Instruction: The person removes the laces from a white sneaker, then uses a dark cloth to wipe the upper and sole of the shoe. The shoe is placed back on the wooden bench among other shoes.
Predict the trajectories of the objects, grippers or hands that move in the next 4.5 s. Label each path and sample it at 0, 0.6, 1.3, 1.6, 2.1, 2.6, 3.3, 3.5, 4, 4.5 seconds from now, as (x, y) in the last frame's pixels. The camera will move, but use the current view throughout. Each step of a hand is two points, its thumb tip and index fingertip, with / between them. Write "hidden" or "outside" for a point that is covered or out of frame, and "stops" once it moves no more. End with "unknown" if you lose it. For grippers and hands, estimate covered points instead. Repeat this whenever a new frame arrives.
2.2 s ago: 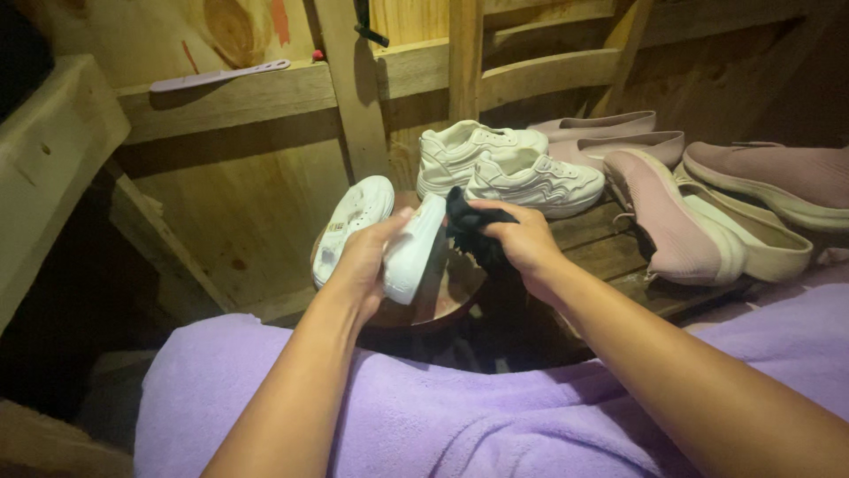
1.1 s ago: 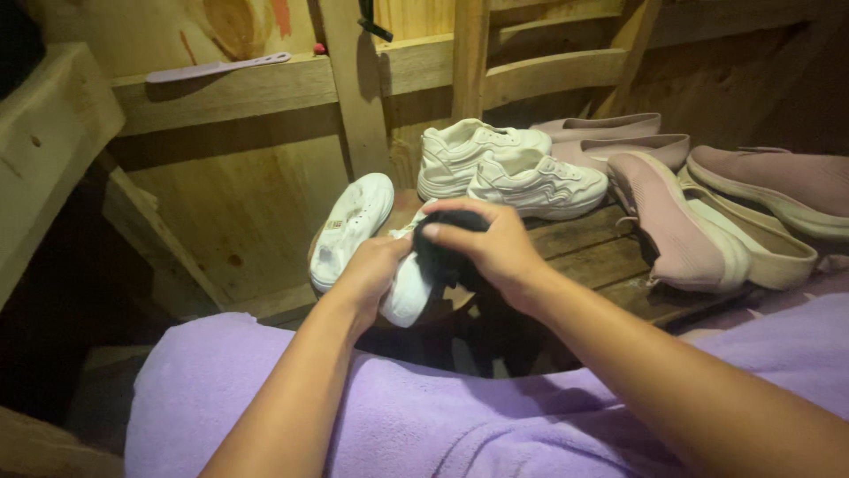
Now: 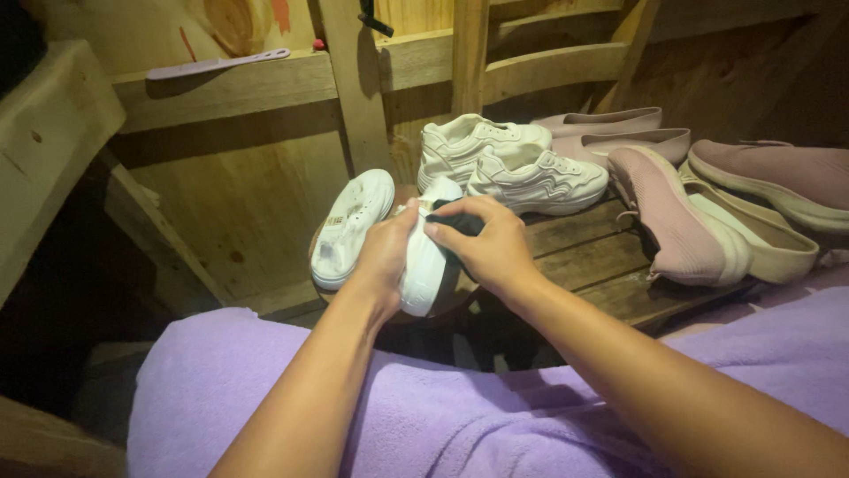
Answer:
white low-top sneaker: (424, 252) (418, 224) (415, 223) (416, 215) (412, 217) (406, 223) (409, 233) (418, 239) (419, 250) (422, 243)
dark cloth: (456, 226) (460, 246) (448, 245) (448, 234) (441, 235) (440, 240) (441, 242) (452, 225) (453, 222) (471, 181)
left hand: (410, 201)/(436, 213) (405, 185)/(427, 198) (401, 185)/(424, 197) (401, 175)/(422, 192) (392, 174)/(417, 189) (385, 179)/(415, 193) (388, 188)/(414, 198) (396, 192)/(421, 205) (420, 210)/(432, 225) (426, 210)/(436, 225)
right hand: (432, 233)/(442, 217) (437, 249)/(428, 231) (430, 253)/(422, 237) (427, 245)/(421, 226) (425, 244)/(415, 227) (423, 250)/(415, 234) (425, 252)/(417, 238) (432, 225)/(430, 210) (439, 224)/(436, 207) (453, 185)/(455, 172)

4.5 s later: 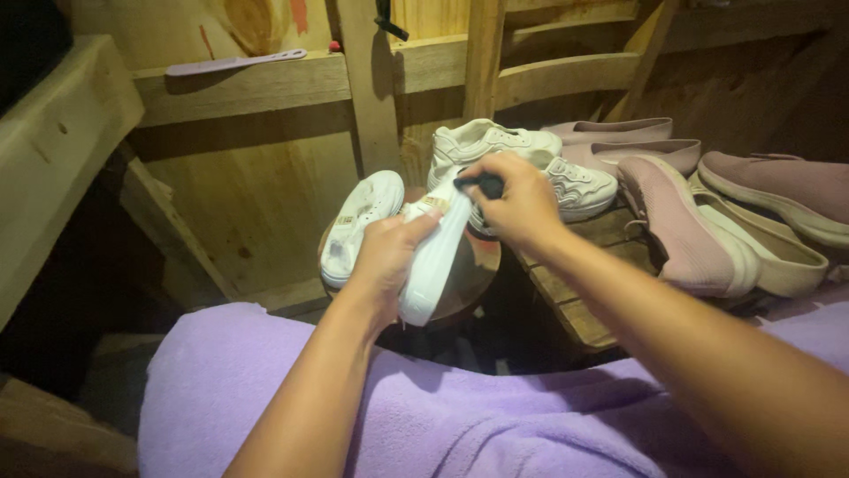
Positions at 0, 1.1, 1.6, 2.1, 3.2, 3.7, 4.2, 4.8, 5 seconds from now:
white low-top sneaker: (434, 246) (420, 264) (432, 262) (425, 263) (419, 262) (420, 261) stops
dark cloth: (484, 186) (495, 235) (486, 221) (481, 216) (440, 247) (438, 246) (434, 251) (453, 203) (459, 202)
left hand: (439, 214)/(448, 228) (397, 245)/(383, 216) (450, 276)/(428, 270) (436, 274)/(422, 249) (428, 273)/(421, 245) stops
right hand: (466, 190)/(468, 177) (483, 224)/(482, 213) (474, 212)/(478, 198) (468, 210)/(468, 197) (460, 258)/(432, 237) (458, 262)/(430, 243) (445, 263)/(424, 246) (440, 209)/(437, 196) (437, 211)/(437, 202)

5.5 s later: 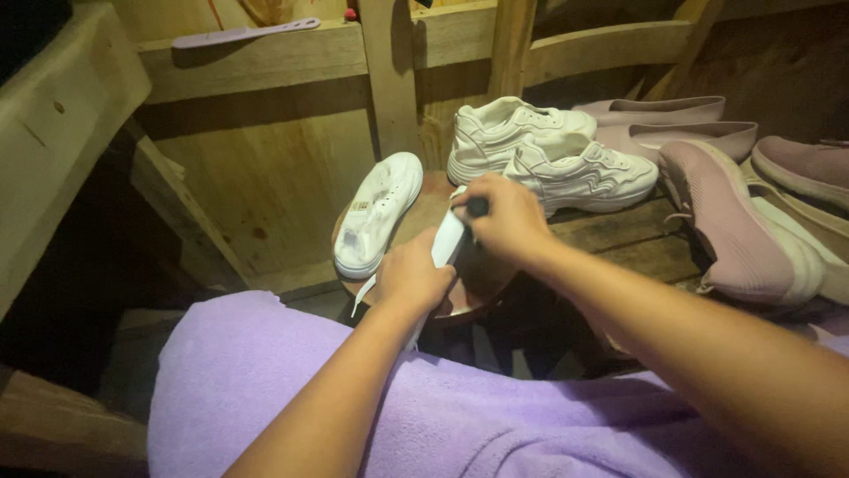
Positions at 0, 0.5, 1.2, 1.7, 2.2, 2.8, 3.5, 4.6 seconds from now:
white low-top sneaker: (440, 252) (439, 250) (444, 254) (459, 237) (473, 220) (466, 208) (455, 185) (398, 205)
dark cloth: (475, 210) (470, 232) (474, 213) (491, 210) (509, 190) (512, 155) (521, 166) (447, 198)
left hand: (444, 272)/(441, 241) (445, 270)/(441, 236) (449, 275)/(447, 245) (468, 256)/(445, 224) (473, 241)/(466, 216) (473, 228)/(467, 205) (480, 147)/(461, 105) (394, 218)/(395, 159)
right hand: (459, 214)/(459, 204) (457, 233)/(455, 221) (460, 212)/(460, 204) (475, 212)/(476, 202) (483, 191)/(484, 178) (494, 155)/(492, 146) (505, 115)/(495, 109) (421, 162)/(416, 152)

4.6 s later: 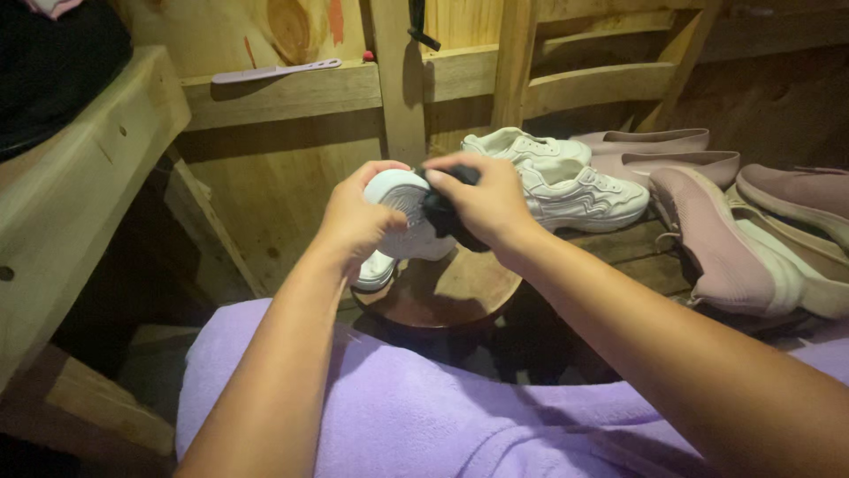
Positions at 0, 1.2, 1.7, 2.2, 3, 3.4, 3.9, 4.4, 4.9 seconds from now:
white low-top sneaker: (409, 215) (391, 231) (398, 244) (405, 252) (408, 248) (402, 250) stops
dark cloth: (452, 208) (411, 222) (425, 232) (469, 251) (472, 249) (460, 244) (464, 243) (468, 248) (436, 229)
left hand: (405, 226)/(407, 176) (400, 235)/(406, 203) (396, 254)/(402, 214) (390, 265)/(393, 219) (393, 264)/(395, 216) (391, 262)/(391, 218) (391, 256)/(397, 214) stops
right hand: (430, 177)/(425, 169) (393, 220)/(389, 200) (410, 216)/(408, 201) (450, 230)/(443, 225) (456, 231)/(455, 219) (443, 228)/(442, 220) (446, 221)/(445, 214) (450, 226)/(447, 220) (420, 205)/(418, 198)

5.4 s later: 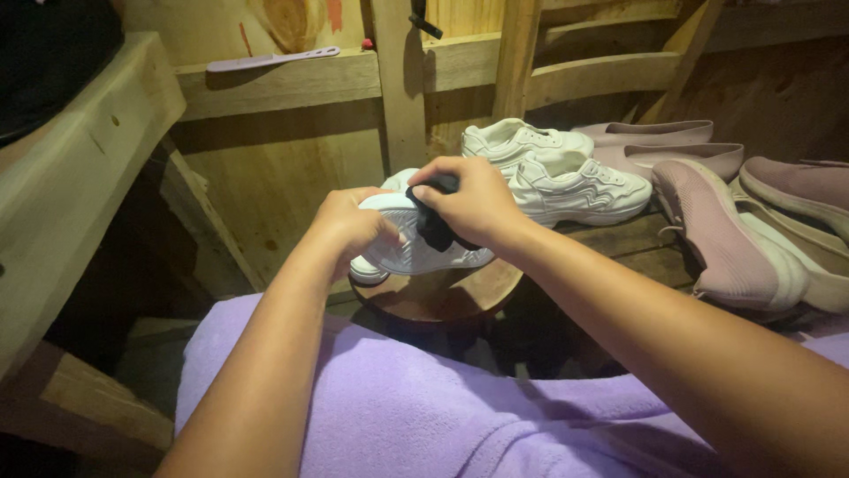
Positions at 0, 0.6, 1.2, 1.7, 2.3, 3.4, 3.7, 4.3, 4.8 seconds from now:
white low-top sneaker: (407, 235) (404, 237) (408, 245) (407, 250) (407, 252) (414, 254) (414, 254) (417, 251) (420, 247)
dark cloth: (436, 214) (444, 217) (463, 236) (462, 237) (456, 243) (480, 231) (479, 235) (482, 235) (474, 233)
left hand: (397, 245)/(401, 202) (397, 246)/(402, 204) (392, 258)/(395, 221) (386, 265)/(396, 235) (403, 262)/(397, 226) (398, 267)/(398, 228) (398, 269)/(399, 230) (399, 267)/(401, 226) (403, 268)/(407, 224)
right hand: (422, 196)/(421, 187) (428, 196)/(426, 188) (451, 216)/(451, 211) (448, 219)/(451, 214) (442, 230)/(445, 219) (470, 223)/(471, 215) (469, 227)/(468, 216) (470, 224)/(469, 216) (460, 225)/(457, 214)

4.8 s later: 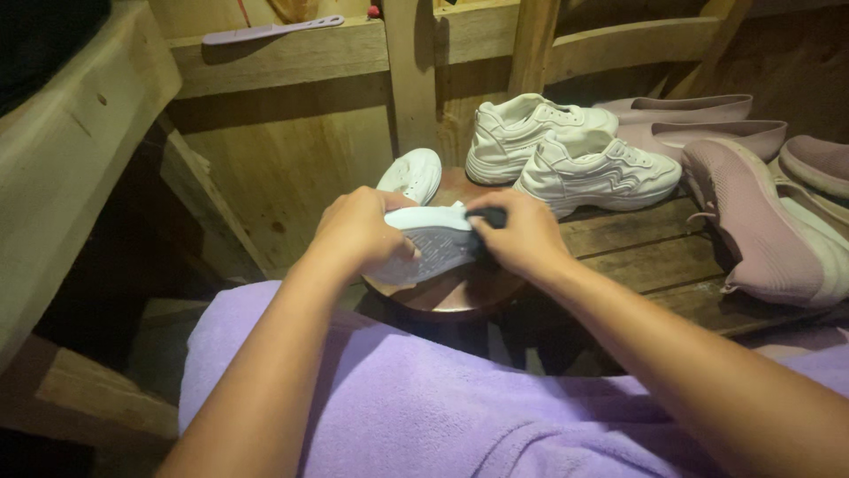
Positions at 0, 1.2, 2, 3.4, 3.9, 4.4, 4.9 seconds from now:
white low-top sneaker: (427, 243) (407, 285) (478, 195) (439, 211) (435, 215) (454, 184) (477, 249)
dark cloth: (486, 227) (522, 229) (546, 150) (491, 215) (482, 213) (537, 260) (528, 268)
left hand: (408, 265)/(414, 217) (478, 250)/(494, 217) (490, 158)/(477, 93) (417, 202)/(416, 159) (415, 212)/(408, 171) (428, 202)/(421, 167) (441, 295)/(467, 266)
right hand: (470, 218)/(467, 207) (514, 224)/(514, 209) (527, 106)/(521, 89) (474, 185)/(466, 174) (469, 185)/(462, 173) (525, 242)/(519, 235) (517, 250)/(511, 244)

